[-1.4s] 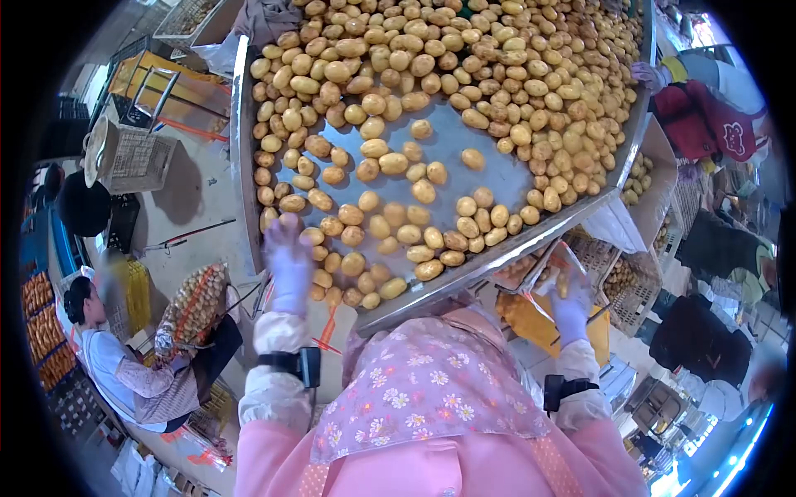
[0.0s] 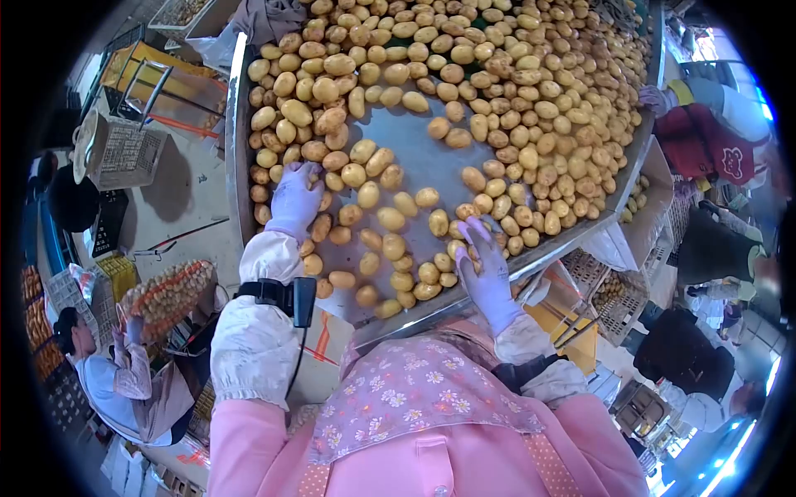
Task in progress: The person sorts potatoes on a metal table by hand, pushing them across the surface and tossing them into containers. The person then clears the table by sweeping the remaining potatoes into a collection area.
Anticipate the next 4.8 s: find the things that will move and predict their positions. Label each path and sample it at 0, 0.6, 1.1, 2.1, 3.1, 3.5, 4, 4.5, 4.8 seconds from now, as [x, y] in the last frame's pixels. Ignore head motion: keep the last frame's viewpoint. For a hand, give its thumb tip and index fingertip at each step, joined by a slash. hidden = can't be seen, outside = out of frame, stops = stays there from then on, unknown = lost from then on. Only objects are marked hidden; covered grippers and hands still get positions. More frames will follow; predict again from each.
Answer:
small yellow potato: hidden hidden hidden hidden hidden [320, 203] [339, 270] hidden hidden
left hand: [313, 183]/[310, 168] [350, 196]/[344, 166] [501, 278]/[509, 254] [347, 182]/[335, 151] [337, 191]/[338, 169] [339, 202]/[334, 189] [344, 252]/[347, 253] [482, 327]/[487, 316] [329, 240]/[311, 211]
right hand: [460, 253]/[462, 228] [474, 286]/[471, 263] [581, 303]/[574, 296] [419, 176]/[415, 135] [420, 133]/[419, 115] [410, 181]/[409, 165] [599, 299]/[602, 292] [509, 308]/[510, 295] [558, 276]/[571, 254]

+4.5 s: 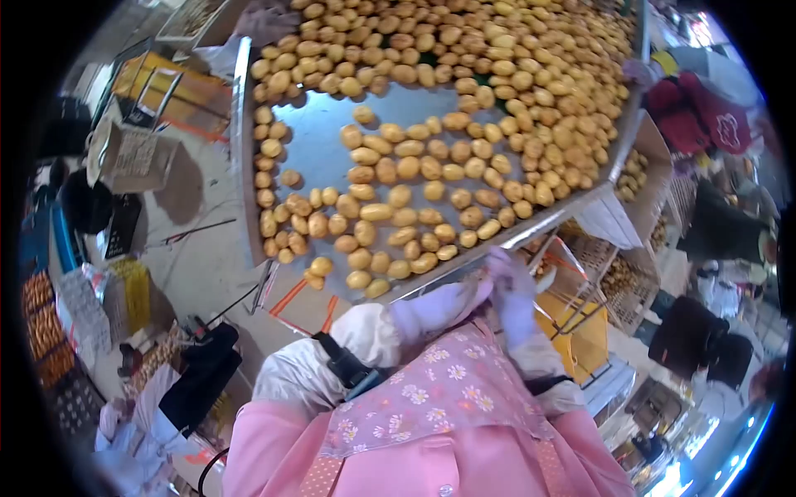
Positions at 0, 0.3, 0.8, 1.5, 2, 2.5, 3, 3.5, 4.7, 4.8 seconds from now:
small yellow potato: hidden hidden hidden [290, 117] [332, 149] [389, 195] hidden hidden hidden hidden
oval yellow-brown potato: hidden hidden hidden [291, 164] [299, 181] [381, 215] [490, 266] hidden hidden hidden
left hand: [472, 287]/[478, 279] [325, 215]/[308, 188] [352, 213]/[351, 187] [290, 176]/[286, 154] [305, 193]/[300, 169] [367, 208]/[374, 180] [485, 242]/[494, 244] [332, 228]/[315, 205] [387, 244]/[389, 214] [383, 275]/[387, 248]
right hand: [502, 273]/[502, 261] [554, 244]/[565, 221] [396, 179]/[388, 158] [292, 140]/[285, 135] [325, 128]/[318, 122] [383, 199]/[391, 182] [530, 273]/[536, 257] [527, 213]/[545, 186] [436, 174]/[448, 143] [411, 203]/[414, 171]

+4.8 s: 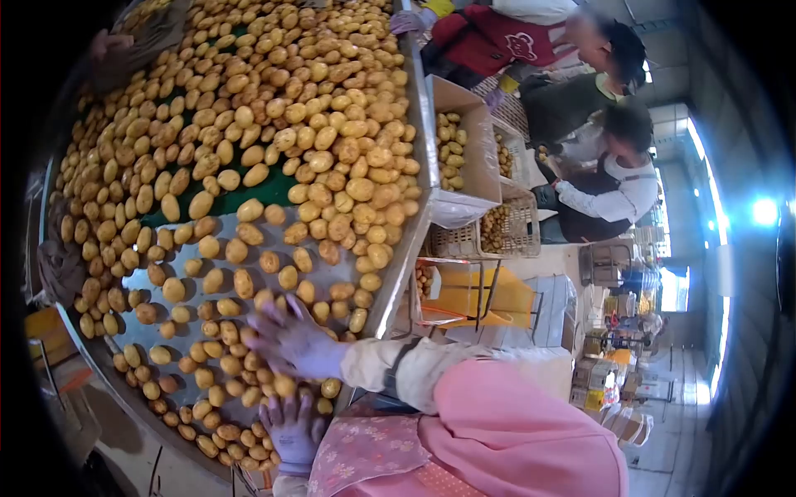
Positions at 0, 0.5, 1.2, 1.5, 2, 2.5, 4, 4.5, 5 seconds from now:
left hand: [312, 422]/[296, 401] [132, 358]/[116, 343] [230, 431]/[205, 419] [245, 429]/[228, 415] [256, 383]/[245, 365] [324, 442]/[313, 423] [263, 413]/[249, 393] [268, 401]/[258, 384] [317, 431]/[303, 420]
right hand: [281, 365]/[261, 342] [153, 296]/[138, 263] [261, 407]/[250, 403] [269, 396]/[264, 393] [413, 327]/[412, 309] [302, 373]/[277, 354] [260, 355]/[250, 347] [315, 378]/[297, 376] [441, 305]/[441, 290]

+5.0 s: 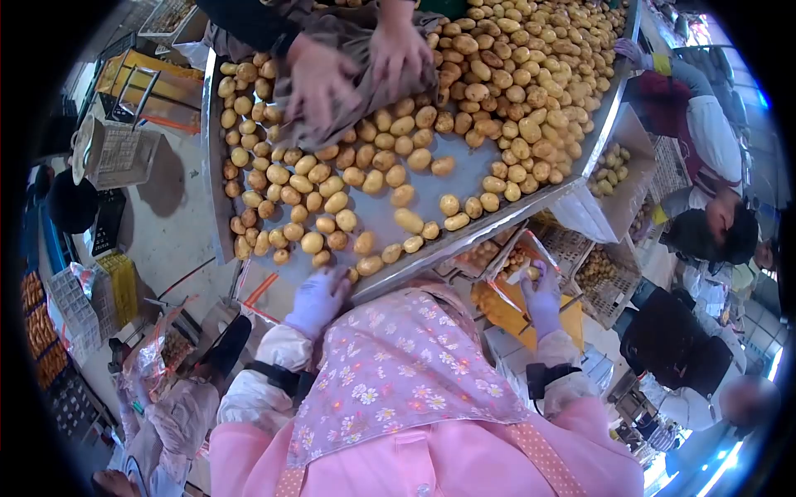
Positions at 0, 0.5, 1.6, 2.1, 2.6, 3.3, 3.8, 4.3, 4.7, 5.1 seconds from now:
left hand: [341, 280]/[338, 263] [315, 269]/[311, 263] [355, 197]/[355, 170] [340, 207]/[348, 175] [264, 173]/[267, 155] [261, 177]/[265, 172] [322, 227]/[323, 216] [415, 252]/[419, 219] [382, 278]/[392, 253] [278, 222]/[275, 199]
right hand: [523, 272]/[532, 261] [447, 185]/[452, 171] [437, 226]/[435, 210] [389, 205]/[389, 177] [334, 102]/[335, 72] [431, 214]/[431, 191] [389, 225]/[388, 207] [493, 270]/[486, 258] [398, 193]/[395, 164] [311, 159]/[308, 153]

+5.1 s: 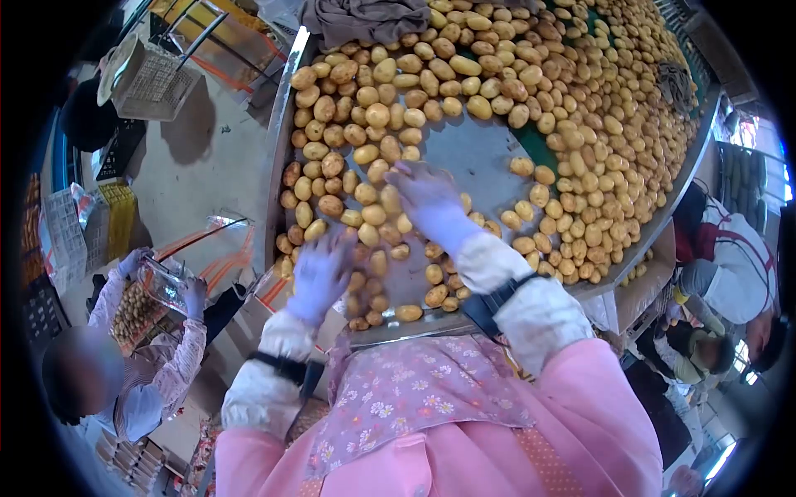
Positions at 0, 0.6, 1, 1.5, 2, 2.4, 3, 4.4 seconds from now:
small yellow potato: hidden hidden [462, 176] [454, 223] [520, 347] hidden hidden hidden
left hand: [345, 257]/[348, 232] [362, 261]/[360, 249] [367, 226]/[366, 208] [337, 214]/[335, 199] [513, 357]/[531, 333] [375, 306]/[384, 291] [360, 256]/[362, 249] [409, 217]/[406, 207]
right hand: [399, 203]/[396, 193] [362, 228]/[358, 215] [445, 175]/[453, 162] [444, 215]/[435, 202] [529, 340]/[512, 332] [560, 309]/[562, 303] [522, 178]/[525, 163] [467, 270]/[484, 248]

